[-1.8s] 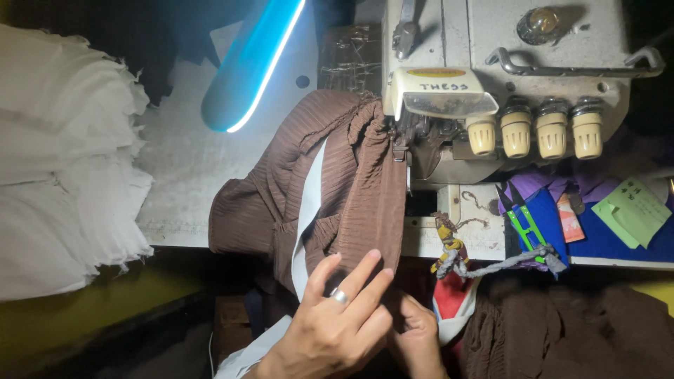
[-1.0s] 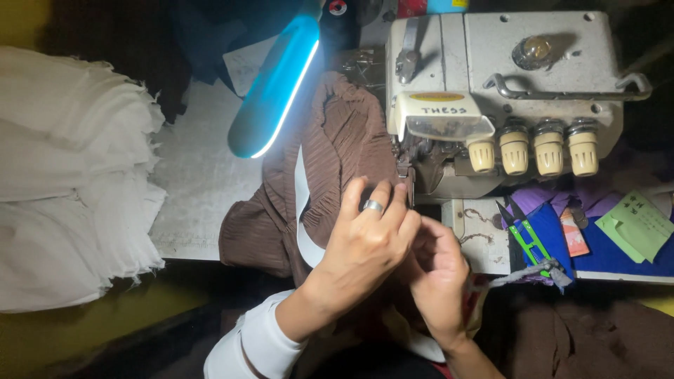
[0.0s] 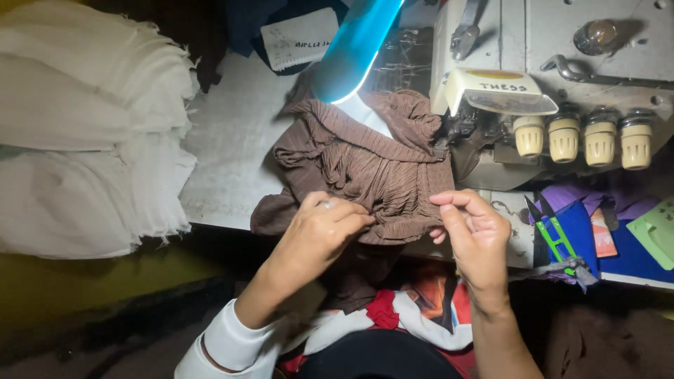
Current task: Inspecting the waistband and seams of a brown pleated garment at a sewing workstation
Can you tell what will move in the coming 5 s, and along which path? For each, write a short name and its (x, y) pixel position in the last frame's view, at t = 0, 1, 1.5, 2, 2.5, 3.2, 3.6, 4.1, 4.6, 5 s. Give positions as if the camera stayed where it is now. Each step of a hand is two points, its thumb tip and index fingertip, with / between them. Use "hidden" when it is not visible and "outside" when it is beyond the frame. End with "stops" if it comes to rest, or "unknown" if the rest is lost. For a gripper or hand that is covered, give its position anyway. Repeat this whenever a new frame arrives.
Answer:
brown pleated garment: (358, 174) (344, 187) (361, 185) (369, 180) (364, 182) (374, 184) (369, 183) (369, 194) stops
left hand: (369, 232)/(372, 227) (363, 307)/(353, 318) (327, 149)/(328, 122) (341, 216)/(315, 163) (319, 184)/(292, 127) (397, 362)/(402, 317) (349, 295)/(348, 294) (370, 266)/(386, 231) (353, 288)/(355, 286) (421, 328)/(413, 314)
right hand: (444, 204)/(435, 200) (380, 250)/(373, 239) (389, 267)/(414, 291) (432, 236)/(388, 226) (423, 243)/(386, 235) (426, 250)/(390, 239) (395, 276)/(389, 252) (390, 313)/(374, 289) (383, 300)/(382, 290) (381, 310)/(382, 295)

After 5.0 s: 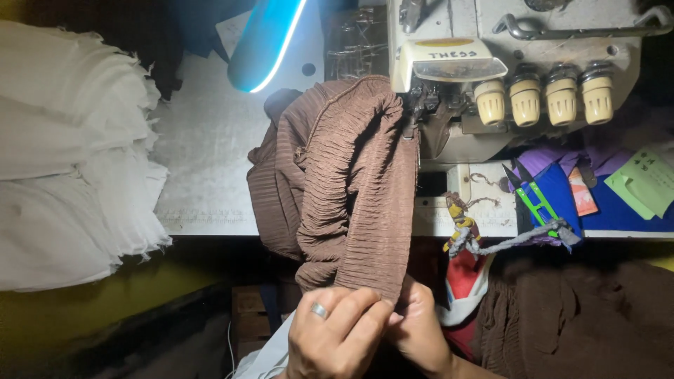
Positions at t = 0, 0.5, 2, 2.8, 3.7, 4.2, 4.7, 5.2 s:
brown pleated garment: (337, 184) (340, 185) (331, 153) (333, 184) (321, 180) (312, 175) (321, 167) (327, 164)
left hand: (395, 314)/(387, 300) (394, 319)/(382, 301) (412, 217)/(405, 226) (324, 270)/(330, 239) (408, 230)/(405, 237) (394, 238)/(395, 219) (278, 184)/(269, 179) (288, 151)/(292, 155)
right hand: (363, 300)/(363, 284) (380, 320)/(362, 302) (394, 253)/(392, 242) (402, 213)/(404, 199) (405, 215)/(390, 210) (399, 196)/(400, 208) (403, 204)/(409, 209) (396, 217)/(375, 203)

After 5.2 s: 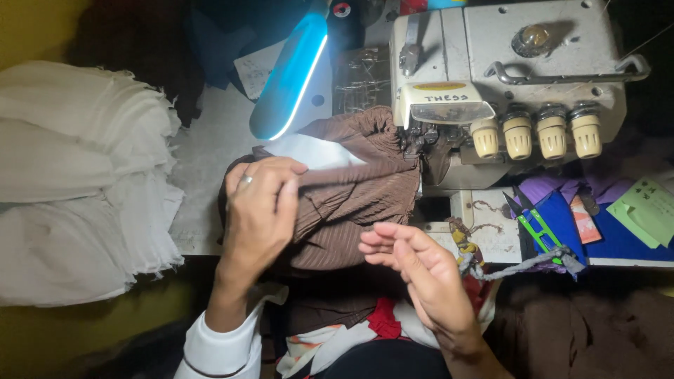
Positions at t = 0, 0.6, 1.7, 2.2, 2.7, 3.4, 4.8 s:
brown pleated garment: (332, 195) (335, 189) (333, 195) (334, 192) (328, 195) (328, 188) (325, 175)
left hand: (295, 183)/(299, 187) (365, 239)/(337, 221) (377, 274)/(385, 271) (376, 264)/(394, 245) (392, 258)/(399, 249) (379, 194)/(387, 187) (419, 210)/(416, 214)
right hand: (397, 245)/(377, 230) (387, 234)/(375, 213) (375, 271)/(372, 261) (404, 277)/(402, 273) (407, 265)/(411, 257) (420, 222)/(421, 219) (413, 237)/(418, 216)

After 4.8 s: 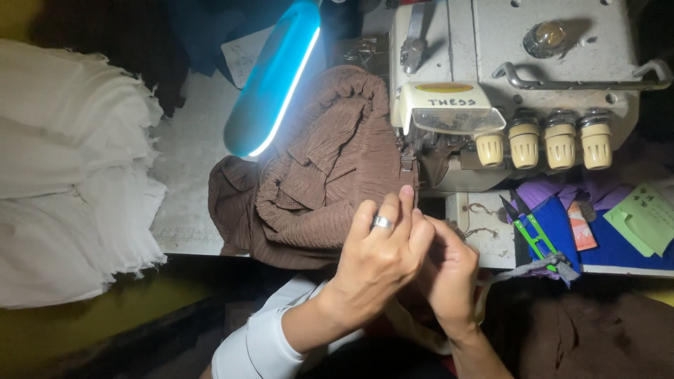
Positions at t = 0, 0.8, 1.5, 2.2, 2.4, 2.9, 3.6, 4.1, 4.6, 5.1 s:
brown pleated garment: (316, 174) (325, 186) (315, 195) (312, 208) (311, 206) (315, 203) (320, 206) stops
left hand: (415, 215)/(412, 219) (269, 206)/(235, 197) (308, 290)/(293, 305) (344, 313)/(346, 297) (351, 305)/(342, 277) (328, 281)/(320, 285) (376, 313)/(367, 292) (320, 244)/(304, 221) (334, 259)/(344, 246) (360, 290)/(357, 250)
right hand: (407, 240)/(413, 218) (399, 254)/(386, 247) (384, 269)/(380, 248) (368, 285)/(369, 289) (366, 289)/(369, 296) (369, 287)/(378, 284) (387, 292)/(371, 281) (377, 277)/(380, 290) (376, 278)/(371, 280) (373, 283)/(367, 269)

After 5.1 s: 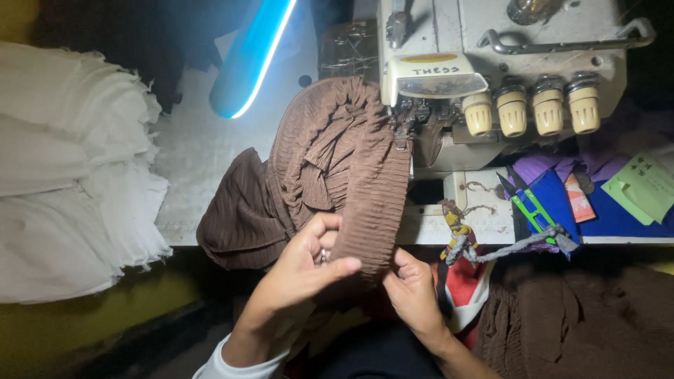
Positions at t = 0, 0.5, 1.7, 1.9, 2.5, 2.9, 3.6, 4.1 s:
left hand: (357, 265)/(354, 228) (350, 268)/(368, 243) (375, 266)/(335, 235) (390, 290)/(372, 265) (349, 264)/(348, 265) (360, 262)/(344, 256) (361, 268)/(370, 252) (399, 236)/(395, 240)
right hand: (372, 261)/(366, 249) (372, 265)/(363, 254) (380, 267)/(373, 269) (381, 269)/(371, 260) (378, 268)/(374, 276) (377, 267)/(376, 279) (385, 276)/(376, 272) (388, 274)/(406, 241)

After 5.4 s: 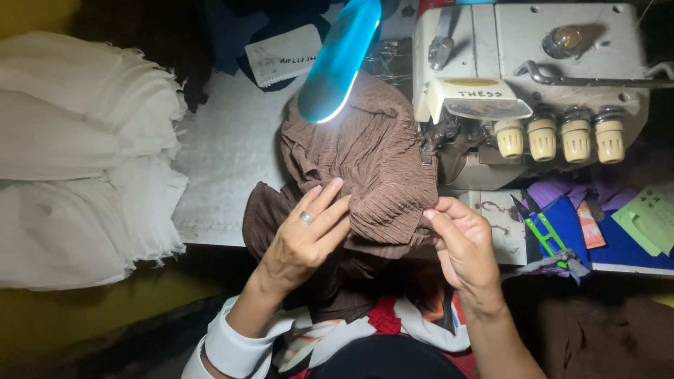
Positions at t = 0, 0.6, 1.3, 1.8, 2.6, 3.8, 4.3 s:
brown pleated garment: (348, 184) (352, 245) (351, 246) (368, 226) (348, 199) (364, 203) (363, 199)
left hand: (347, 227)/(351, 216) (349, 335)/(347, 320) outside/(355, 371) (314, 369)/(318, 370) (384, 246)/(366, 241) (401, 234)/(405, 219) (435, 236)/(435, 197)
right hand: (427, 212)/(421, 205) (439, 208)/(427, 203) (409, 331)/(383, 314) (395, 330)/(383, 307) (373, 293)/(373, 281) (382, 309)/(379, 296) (408, 300)/(403, 279)

